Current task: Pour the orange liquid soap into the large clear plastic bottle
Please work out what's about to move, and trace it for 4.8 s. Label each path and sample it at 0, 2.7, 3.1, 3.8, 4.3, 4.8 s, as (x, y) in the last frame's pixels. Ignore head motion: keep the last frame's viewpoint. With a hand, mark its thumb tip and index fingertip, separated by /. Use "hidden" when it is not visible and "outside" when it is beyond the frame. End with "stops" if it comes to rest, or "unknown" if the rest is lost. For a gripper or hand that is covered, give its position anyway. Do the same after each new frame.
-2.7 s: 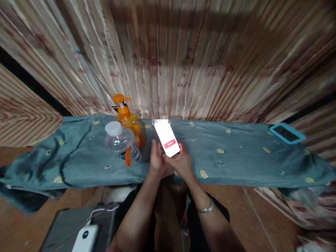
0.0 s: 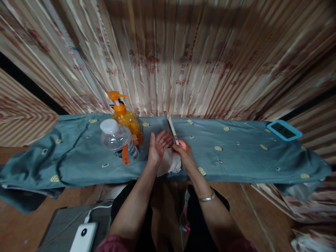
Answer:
smartphone: (173, 130) hidden (264, 144) stops
left hand: (151, 131)/(167, 131) (158, 132)/(169, 135) (165, 136)/(170, 137) (149, 170)/(147, 163) (135, 146)/(93, 141) (134, 146)/(115, 140)

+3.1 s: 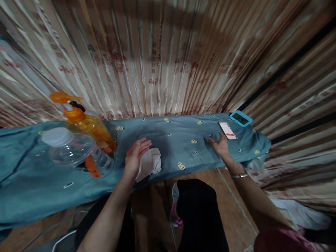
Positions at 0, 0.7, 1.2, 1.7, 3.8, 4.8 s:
large clear plastic bottle: (81, 153) (81, 153) (81, 158) (83, 154) (93, 157) (93, 156)
white bottle cap: (57, 137) (57, 137) (64, 137) (67, 137) hidden (171, 146)
white paper tissue: (149, 163) (143, 167) (144, 165) (149, 160) (148, 165) (148, 165)
left hand: (138, 139)/(146, 139) (119, 181)/(119, 172) (102, 156)/(39, 160) (104, 156)/(77, 153) (111, 160)/(89, 158) unknown
right hand: (209, 139)/(218, 133) (149, 156)/(152, 144) (151, 156)/(151, 152) (157, 151)/(158, 142) (55, 155)/(70, 140) (167, 145)/(169, 144)

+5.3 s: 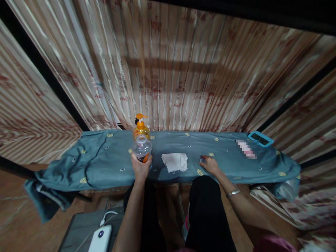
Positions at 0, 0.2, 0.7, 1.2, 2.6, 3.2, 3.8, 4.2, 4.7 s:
orange soap bottle: (142, 132) (142, 132) (140, 134) (152, 132) (178, 145) stops
orange pump dispenser with tube: (140, 121) (140, 121) (140, 123) (159, 113) (182, 130) (180, 128) (181, 130) stops
right hand: (201, 163)/(201, 158) (193, 156)/(193, 150) (143, 130)/(144, 122) (152, 119)/(154, 119) (178, 137)/(177, 134) (176, 138)/(175, 135) (176, 138)/(180, 130) stops

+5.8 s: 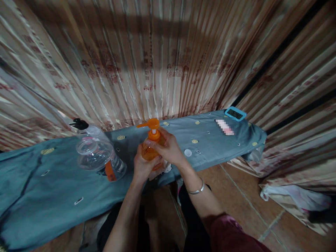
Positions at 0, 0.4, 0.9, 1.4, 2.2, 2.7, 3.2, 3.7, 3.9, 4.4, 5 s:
large clear plastic bottle: (102, 159) (102, 159) (102, 159) (102, 159) (102, 159) (102, 159) (102, 159) (102, 159) (102, 159) (100, 161) (107, 186)
orange pump dispenser with tube: (154, 132) (161, 126) (159, 116) (170, 114) (225, 142) (207, 145) stops
left hand: (161, 154)/(150, 145) (162, 156)/(151, 146) (159, 156)/(148, 147) (159, 156)/(147, 147) (155, 154)/(145, 145) (155, 153)/(144, 145) (158, 153)/(147, 145) (158, 155)/(146, 144) (155, 161)/(139, 148) (119, 163)/(75, 161) (125, 188)/(109, 180)
right hand: (146, 141)/(148, 133) (151, 137)/(153, 128) (148, 125)/(154, 121) (158, 120)/(163, 116) (217, 144)/(223, 146) (201, 144)/(208, 142) (172, 153)/(172, 143) (182, 164)/(182, 151) (180, 167)/(181, 153) (155, 202)/(153, 186) (154, 198)/(151, 190)

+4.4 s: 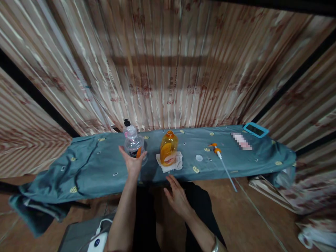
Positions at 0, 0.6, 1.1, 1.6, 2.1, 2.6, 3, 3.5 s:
large clear plastic bottle: (134, 147) (138, 162) (174, 176) (194, 167) (199, 162) (195, 163) (194, 166) (197, 169)
left hand: (145, 151)/(121, 144) (149, 166)/(139, 159) (187, 190)/(181, 183) (170, 151)/(155, 133) (173, 149)/(163, 134) (173, 147)/(165, 138) (173, 149)/(165, 139) (174, 150)/(166, 139)
right hand: (167, 188)/(166, 177) (166, 182)/(164, 179) (198, 185)/(175, 183) (211, 184)/(188, 174) (213, 177)/(200, 171) (208, 178)/(198, 170) (207, 180)/(199, 175) (209, 183)/(202, 174)

